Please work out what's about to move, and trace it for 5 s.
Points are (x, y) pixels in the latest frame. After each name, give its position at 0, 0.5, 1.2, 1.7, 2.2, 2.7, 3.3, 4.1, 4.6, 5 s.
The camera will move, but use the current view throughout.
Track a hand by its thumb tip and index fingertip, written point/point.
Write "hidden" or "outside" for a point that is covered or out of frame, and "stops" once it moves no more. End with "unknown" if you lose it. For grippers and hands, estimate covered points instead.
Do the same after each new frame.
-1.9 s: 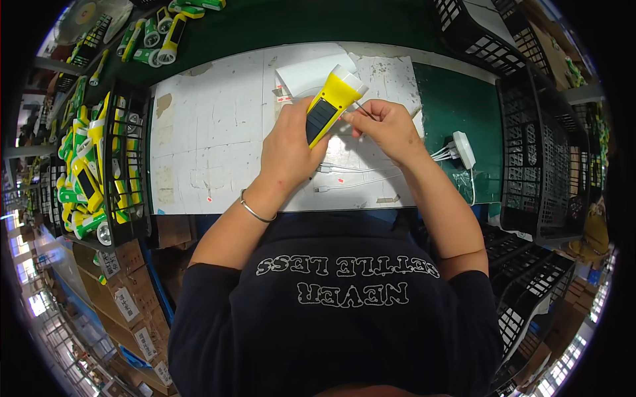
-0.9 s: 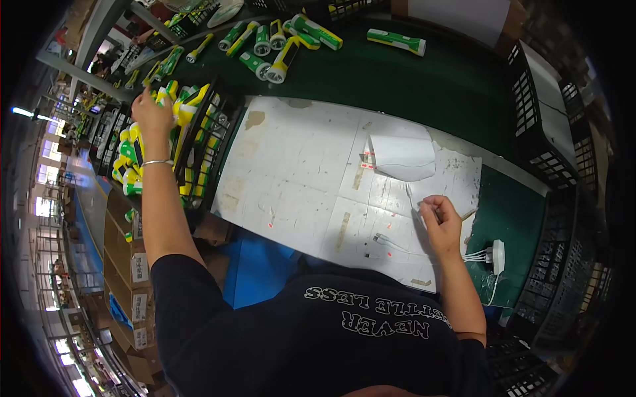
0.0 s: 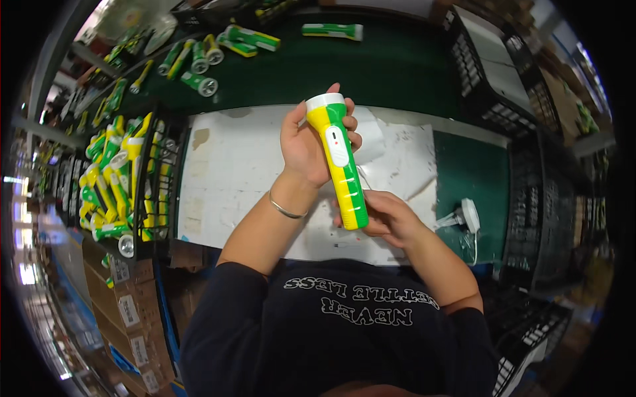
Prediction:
green and yellow flashlight: (338, 159) (366, 180) (373, 216) (372, 222) (372, 222) (376, 217) (364, 194) (364, 203) (346, 213) (343, 197)
white charging cable: (370, 189) (389, 214) (407, 220) (407, 220) (407, 220) (407, 220) (407, 220) (407, 220) (407, 220) (380, 186)
left hand: (300, 102)/(336, 88) (362, 150)/(378, 163) (370, 156)/(387, 159) (393, 179)/(392, 169) (388, 173)/(395, 169) (377, 190)/(385, 191) (356, 158)/(372, 164) (366, 216)/(368, 183) (338, 238)/(346, 203) (342, 228)/(344, 180)
right hand: (370, 198)/(351, 201) (359, 219)/(368, 218) (362, 253)/(353, 250) (346, 257)/(348, 267) (347, 255)/(348, 265) (361, 240)/(351, 250) (374, 238)/(383, 240) (389, 203)/(390, 169) (385, 212)/(380, 171) (371, 186)/(375, 180)

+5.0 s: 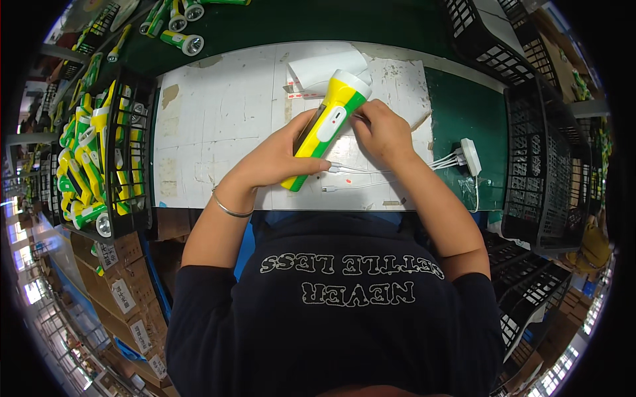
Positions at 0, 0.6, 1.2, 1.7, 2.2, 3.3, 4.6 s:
green and yellow flashlight: (324, 129) (346, 122) (320, 93) (349, 116) (364, 133) (220, 68) hidden
green and yellow flashlight: (182, 42) (182, 42) (182, 42) (182, 42) (182, 42) (182, 42) (292, 46)
white charging cable: (366, 121) (386, 121) (385, 146) (401, 140) (401, 140) (401, 140) (369, 120)
left hand: (326, 167)/(325, 115) (351, 160)/(341, 107) (316, 129)/(314, 86) (298, 156)/(316, 112) (362, 165)/(363, 128) (218, 90)/(206, 64) (285, 12)/(304, 23)
right hand: (356, 121)/(360, 116) (372, 124)/(375, 130) (373, 138)/(376, 134) (412, 113)/(401, 91) (395, 93)/(390, 106) (419, 106)/(400, 111) (393, 136)/(381, 138)

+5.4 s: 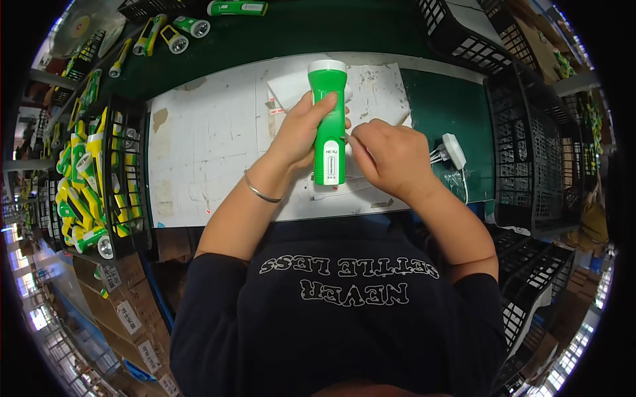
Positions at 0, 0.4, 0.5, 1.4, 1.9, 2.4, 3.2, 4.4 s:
green and yellow flashlight: (329, 123) (316, 120) (321, 122) (321, 144) (302, 127) (324, 116) (177, 88) hidden
white charging cable: (354, 139) (356, 145) (356, 145) (356, 145) (348, 121) (364, 119) (369, 131) (345, 147)
left hand: (330, 92)/(342, 96) (298, 81)/(324, 90) (312, 92)/(332, 95) (288, 182)/(292, 155) (309, 152)/(296, 123) (321, 149)/(308, 108) (205, 114)/(175, 99) (123, 75)/(107, 64)
right hand: (354, 145)/(363, 144) (333, 225)/(348, 215) (328, 189)/(352, 183) (361, 157)/(350, 112) (336, 127)/(341, 127) (346, 131)/(349, 136) (357, 141)/(360, 147) (354, 146)/(353, 142)

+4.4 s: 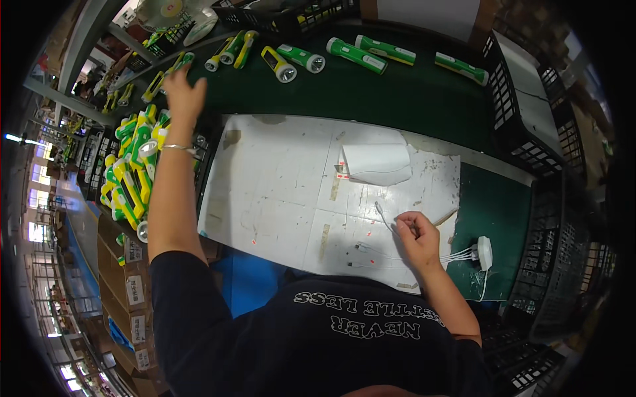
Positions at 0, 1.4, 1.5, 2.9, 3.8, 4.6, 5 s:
green and yellow flashlight: (278, 65) (382, 197) (382, 197) (380, 217) (374, 198) (231, 135) (143, 134)
white charging cable: (390, 224) (414, 225) (412, 225) (399, 245) (411, 203) (414, 218) (392, 228)
left hand: (200, 85)/(186, 68) (384, 173)/(397, 177) (384, 173)/(397, 175) (335, 237)/(347, 211) (361, 232)/(360, 191) (258, 166)/(217, 142) (146, 115)/(147, 118)
right hand: (397, 225)/(398, 221) (416, 230)/(413, 229) (413, 230)/(413, 228) (410, 244)/(417, 193) (392, 210)/(394, 212) (403, 220)/(404, 224) (402, 214)/(401, 215)

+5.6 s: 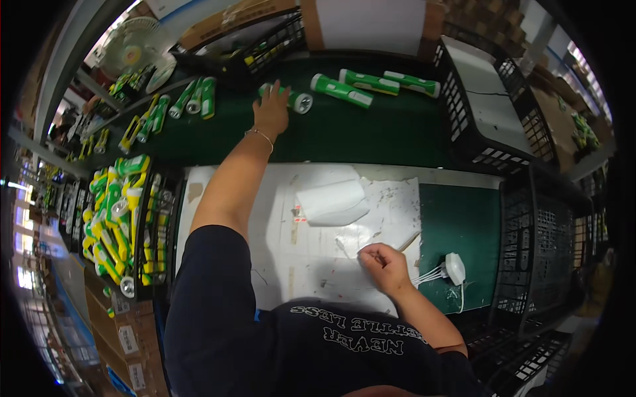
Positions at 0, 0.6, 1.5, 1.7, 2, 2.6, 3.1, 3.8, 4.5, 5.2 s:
green and yellow flashlight: (286, 97) (295, 159) (336, 248) (335, 252) (328, 257) (325, 264) (326, 264) (321, 252) (341, 248) (334, 285)
white charging cable: (353, 258) (356, 261) (365, 280) (349, 282) (341, 299) (341, 299) (341, 299) (360, 254) (371, 250) (389, 254)
left hand: (277, 108)/(285, 89) (311, 126)/(311, 128) (340, 207)/(356, 213) (347, 214)/(354, 210) (328, 211)/(347, 211) (344, 245)/(341, 227) (293, 277)/(301, 252) (326, 266)/(329, 236) (338, 264)/(333, 225) (312, 278)/(348, 279)
right hand: (361, 258)/(361, 255) (374, 249)/(371, 247) (376, 256)/(374, 254) (363, 265)/(369, 261) (345, 295)/(351, 295) (365, 249)/(381, 245) (363, 276)/(366, 229) (355, 246)/(356, 240) (359, 252)/(360, 251) (369, 252)/(366, 224)

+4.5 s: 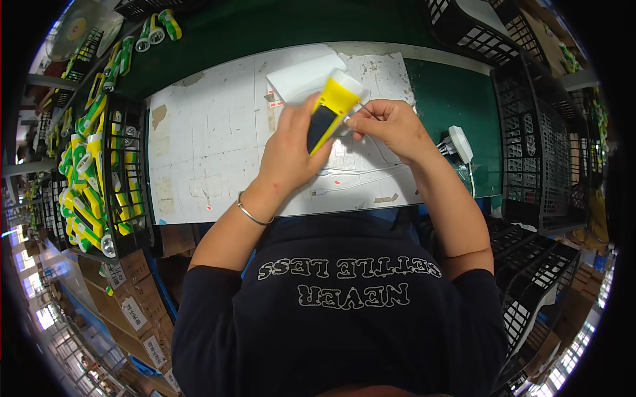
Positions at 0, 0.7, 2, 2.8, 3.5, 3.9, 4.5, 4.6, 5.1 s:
green and yellow flashlight: (329, 112) (327, 145) (327, 150) (326, 150) (327, 147) (196, 80) (75, 207) (76, 207) hidden
white charging cable: (366, 111) (391, 95) (400, 100) (391, 95) (385, 93) (344, 132) stops
left hand: (328, 144)/(315, 97) (300, 144)/(344, 146) (301, 150)/(346, 150) (304, 151)/(343, 148) (307, 147)/(346, 143) (215, 112)/(172, 84) (90, 194)/(64, 205) (91, 182)/(65, 190) (140, 56)/(114, 41)
right hand: (351, 123)/(352, 126) (366, 103)/(354, 80) (368, 110)/(353, 86) unknown

